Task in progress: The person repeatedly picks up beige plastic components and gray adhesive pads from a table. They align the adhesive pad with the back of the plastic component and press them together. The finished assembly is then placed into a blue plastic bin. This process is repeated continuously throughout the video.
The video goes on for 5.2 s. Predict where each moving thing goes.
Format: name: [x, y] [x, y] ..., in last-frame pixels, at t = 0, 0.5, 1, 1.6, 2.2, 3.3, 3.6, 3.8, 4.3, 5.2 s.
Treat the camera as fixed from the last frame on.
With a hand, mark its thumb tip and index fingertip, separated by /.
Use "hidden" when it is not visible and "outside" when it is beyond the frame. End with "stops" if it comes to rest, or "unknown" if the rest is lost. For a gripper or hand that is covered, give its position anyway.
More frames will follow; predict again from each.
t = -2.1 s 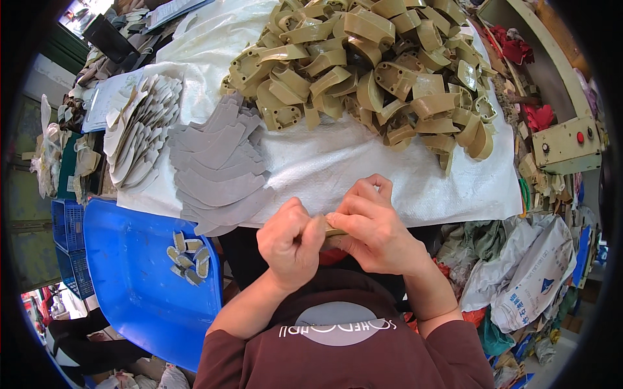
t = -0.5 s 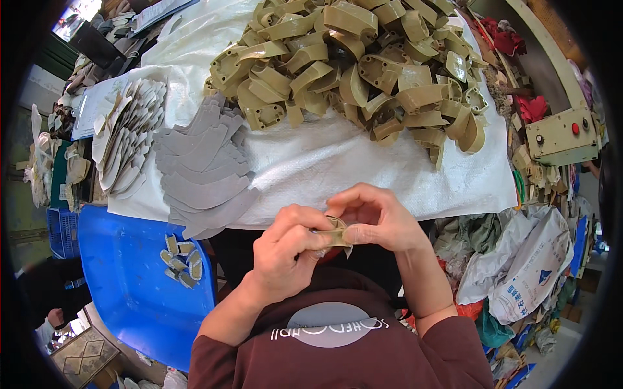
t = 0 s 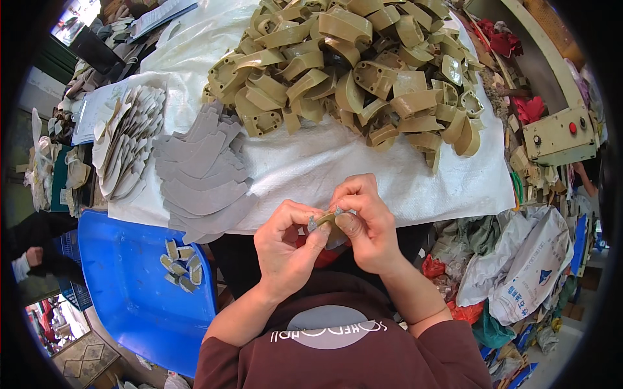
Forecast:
beige plastic heel with gray wrap: [330, 225] [335, 226] [325, 236] [332, 249] [311, 225] [324, 232] [326, 225] [320, 224] [176, 260] hidden
left hand: [325, 227]/[318, 222] [334, 234]/[327, 229] [312, 237]/[317, 186] [299, 240]/[311, 181] [282, 216]/[288, 176] [329, 241]/[315, 213] [335, 228]/[313, 213] [326, 229]/[303, 215] [190, 261]/[162, 252] [237, 240]/[235, 212]
right hand: [330, 221]/[334, 210] [360, 237]/[347, 207] [328, 257]/[335, 204] [319, 220]/[310, 222] [328, 224]/[309, 192] [346, 206]/[331, 209] [338, 204]/[329, 192] [331, 212]/[320, 198] [255, 212]/[245, 196] [298, 198]/[300, 191]

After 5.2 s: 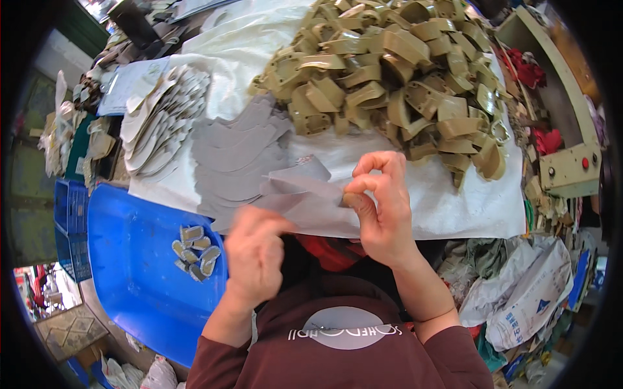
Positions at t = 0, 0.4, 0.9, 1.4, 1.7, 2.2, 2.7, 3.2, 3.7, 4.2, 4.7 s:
beige plastic heel: [459, 127] [459, 127] [459, 127] [459, 127] [459, 127] [459, 127] [459, 127] [386, 196] [388, 231] [377, 233] [375, 217]
curved gray adhesive pad: [311, 187] [331, 216] [370, 176] [366, 190] [364, 177] [361, 184] [330, 193] [311, 190] [311, 196] [335, 208] [346, 201]
curved gray adhesive pad: [300, 169] [311, 161] [305, 163] [303, 163] [239, 171] [241, 179] hidden hidden hidden hidden hidden
left hand: [278, 233]/[277, 205] [302, 192]/[313, 166] [302, 207]/[293, 163] [321, 221]/[312, 162] [227, 203]/[225, 174] [231, 200]/[225, 197] [322, 189]/[347, 178] [298, 190]/[314, 169] [302, 199]/[324, 181] [335, 218]/[360, 199] [328, 209]/[338, 196]
right hand: [342, 200]/[349, 193] [360, 226]/[365, 222] [395, 192]/[404, 191] [385, 196]/[393, 194] [393, 192]/[399, 189] [392, 195]/[399, 192] [433, 175]/[457, 149] [386, 202]/[386, 195] [383, 226]/[398, 210] [369, 227]/[391, 220] [371, 219]/[381, 212]

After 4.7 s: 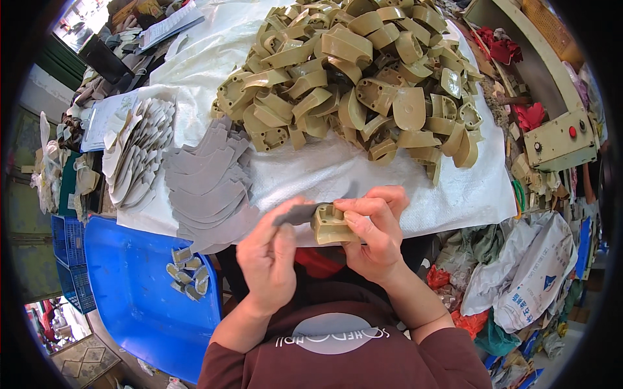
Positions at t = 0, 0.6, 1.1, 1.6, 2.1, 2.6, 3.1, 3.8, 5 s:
beige plastic heel: [334, 225] [329, 216] [327, 246] [305, 233] [334, 238] [331, 239] [331, 239] [344, 235] [324, 241]
curved gray adhesive pad: [304, 212] [316, 223] [318, 212] [321, 200] [349, 231] [347, 242] [342, 223] [358, 241] [316, 223]
left hand: [286, 222]/[296, 208] [316, 232]/[317, 217] [331, 244]/[320, 243] [307, 248]/[299, 251] [331, 257]/[334, 253] [324, 249]/[319, 252] [324, 236]/[319, 227] [344, 249]/[339, 245] [301, 231]/[300, 194]
right hand: [335, 226]/[338, 219] [337, 229]/[334, 216] [332, 258]/[324, 243] [343, 252]/[336, 230] [368, 228]/[345, 227] [357, 233]/[337, 216] [347, 227]/[337, 207] [356, 244]/[348, 215] [334, 243]/[316, 216]

